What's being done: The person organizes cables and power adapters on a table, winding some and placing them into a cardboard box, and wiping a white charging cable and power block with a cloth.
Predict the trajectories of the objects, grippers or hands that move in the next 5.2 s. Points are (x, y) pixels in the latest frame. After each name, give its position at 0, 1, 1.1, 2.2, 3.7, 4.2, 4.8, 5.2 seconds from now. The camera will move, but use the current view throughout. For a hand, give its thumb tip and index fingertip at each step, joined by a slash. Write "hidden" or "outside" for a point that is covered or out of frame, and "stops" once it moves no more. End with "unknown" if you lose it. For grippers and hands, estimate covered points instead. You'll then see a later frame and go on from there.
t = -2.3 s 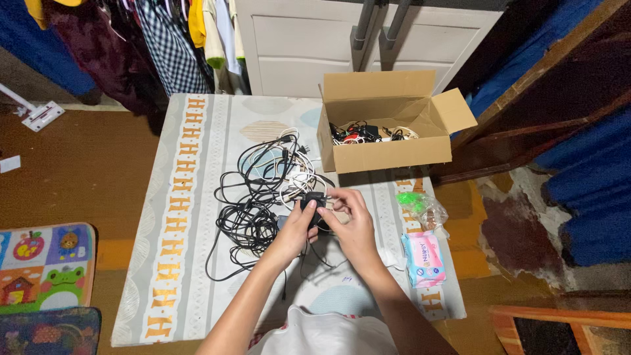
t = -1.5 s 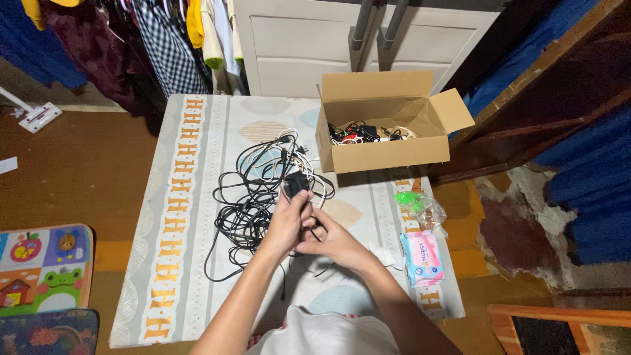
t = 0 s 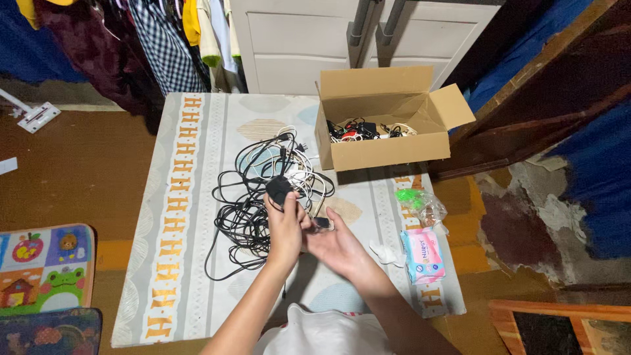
black power adapter with cord: (280, 190) (309, 205) (310, 204) (314, 212) (307, 222) (302, 224) (309, 219) (311, 219)
clear plastic bag of green bands: (421, 205) (421, 205) (421, 205) (421, 205) (340, 207) (334, 210) (336, 221) (334, 229)
left hand: (292, 192)/(288, 195) (318, 212)/(309, 202) (319, 211)/(311, 203) (320, 211)/(317, 206) (302, 210)/(313, 225) (312, 220)/(309, 233) (317, 218)/(319, 231) (318, 219)/(319, 233)
right hand: (328, 210)/(311, 222) (343, 205)/(330, 205) (340, 206)/(327, 206) (321, 206)/(331, 182) (359, 209)/(357, 201) (335, 228)/(340, 214) (337, 229)/(331, 222) (340, 237)/(340, 232)

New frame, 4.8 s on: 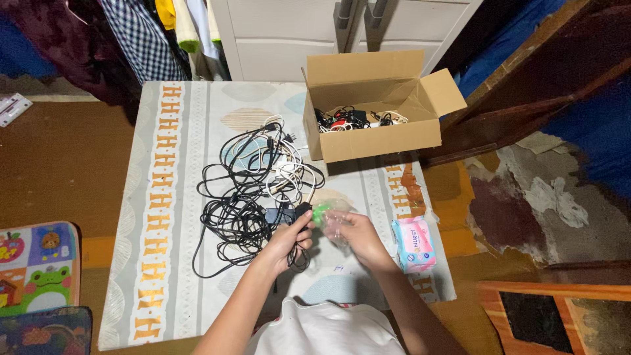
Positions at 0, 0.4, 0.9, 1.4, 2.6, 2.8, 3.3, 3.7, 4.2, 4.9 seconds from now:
clear plastic bag of green bands: (330, 217) (328, 225) (327, 230) (332, 213) (336, 220) (344, 216) (395, 194) (393, 199) stops
left hand: (310, 213)/(312, 225) (311, 213)/(312, 227) (311, 217)/(309, 231) (308, 215)/(306, 230) (303, 215)/(301, 229) (301, 217)/(303, 231) (308, 222)/(301, 229) (322, 214)/(313, 223) (321, 218)/(315, 225) (318, 217)/(312, 225)
right hand: (331, 223)/(324, 215) (334, 231)/(334, 225) (329, 227)/(326, 222) (331, 217)/(334, 208) (351, 207)/(349, 208) (365, 203)/(365, 200) (375, 202)/(374, 200) (337, 214)/(330, 216) (334, 214)/(324, 219) (352, 208)/(345, 210)

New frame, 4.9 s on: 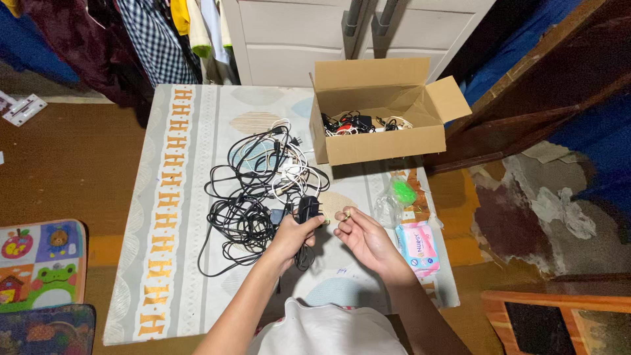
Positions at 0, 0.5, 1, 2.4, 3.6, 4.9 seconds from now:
black power adapter with cord: (308, 209) (310, 208) (297, 200) (311, 216) (334, 249) (321, 245)
green rubber band: (335, 218) (332, 225) (316, 226) (309, 224) (337, 222) (320, 214)
left hand: (321, 219)/(315, 226) (326, 220)/(317, 223) (310, 206)/(306, 213) (292, 202)/(328, 213) (321, 213)/(328, 216) (313, 209)/(310, 192)
right hand: (355, 210)/(348, 212) (344, 218)/(339, 227) (333, 246)/(321, 231) (313, 237)/(302, 222) (334, 222)/(317, 213) (324, 223)/(317, 218)

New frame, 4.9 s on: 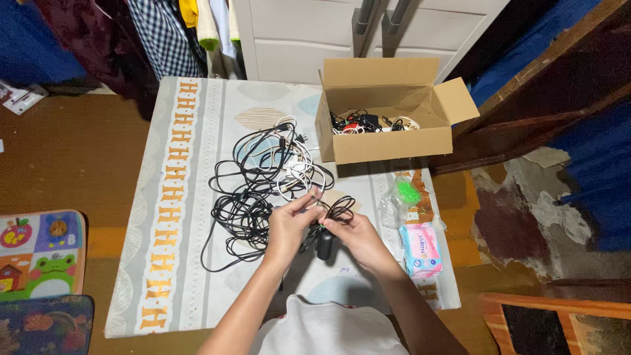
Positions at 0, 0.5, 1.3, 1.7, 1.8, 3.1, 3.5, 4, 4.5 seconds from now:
black power adapter with cord: (325, 245) (332, 241) (324, 233) (326, 239) (326, 239) (320, 237) (340, 233) (344, 222) (362, 205)
green rubber band: (325, 214) (332, 217) hidden hidden hidden (309, 218) (323, 221) (322, 212) (343, 194)
left hand: (318, 208)/(315, 191) (331, 219)/(333, 209) (317, 238)/(314, 230) (319, 249)/(313, 240) (318, 252)/(313, 242) (306, 208)/(312, 213) (323, 208)/(323, 217) (314, 203)/(325, 209) (317, 209)/(318, 185)
right hand: (329, 223)/(321, 217) (333, 219)/(331, 212) (337, 232)/(328, 226) (327, 245)/(319, 237) (327, 246)/(319, 239) (348, 207)/(342, 212) (335, 218)/(334, 212) (331, 231)/(329, 215) (348, 211)/(351, 197)

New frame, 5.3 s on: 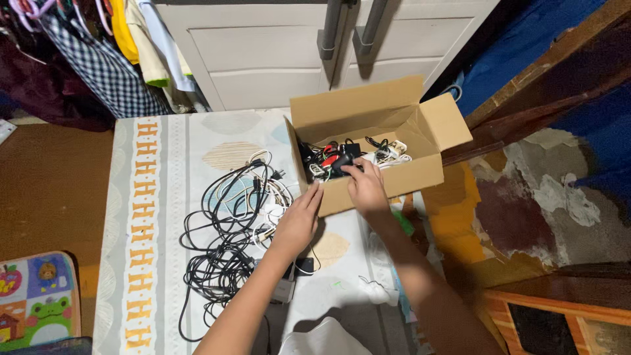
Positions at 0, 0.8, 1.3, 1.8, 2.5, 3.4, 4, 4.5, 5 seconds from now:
black power adapter with cord: (342, 164) (353, 137) stops
white charger block with cable: (283, 290) (309, 251) (309, 243) (298, 221) (317, 217) (311, 226) (318, 222) (312, 226) (306, 223)
white wiping cloth: (379, 289) (379, 289) (379, 289) (379, 289) (348, 219) (307, 247) (292, 246) (297, 252) (290, 279)
left hand: (313, 218)/(320, 189) (303, 257)/(304, 242) (315, 251)/(297, 234) (310, 219)/(305, 216) (317, 223)/(312, 225) (315, 231)/(305, 226) (329, 231)/(322, 223) (321, 229)/(310, 219) (314, 223)/(305, 212)
right hand: (352, 181)/(344, 169) (319, 273)/(307, 258) (320, 247)/(320, 242) (350, 228)/(348, 222) (348, 204)/(349, 187) (325, 212)/(317, 204) (327, 206)/(318, 195) (325, 202)/(319, 198) (317, 221)/(312, 208)

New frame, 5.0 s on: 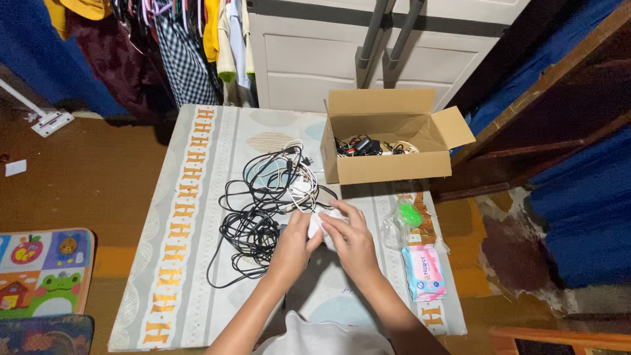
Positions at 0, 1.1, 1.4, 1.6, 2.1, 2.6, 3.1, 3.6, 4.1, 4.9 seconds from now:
white charger block with cable: (317, 226) (321, 235) (321, 230) (315, 222) (322, 214) stops
white wiping cloth: (331, 223) (334, 235) (332, 228) (335, 220) (327, 236) (332, 242) (336, 234) (338, 231) (332, 231) (332, 232)
left hand: (322, 230)/(315, 219) (328, 243)/(321, 229) (325, 239)/(322, 222) (322, 226)/(317, 222) (314, 214)/(320, 207) (329, 220)/(329, 212) (319, 221)/(323, 217) stops
right hand: (326, 228)/(322, 215) (336, 230)/(331, 220) (342, 219)/(332, 213) (352, 211)/(339, 208) (335, 223)/(336, 204) (339, 224)/(338, 205) (342, 214)/(340, 202) (343, 218)/(339, 209) (338, 224)/(335, 215) (339, 231)/(335, 222)

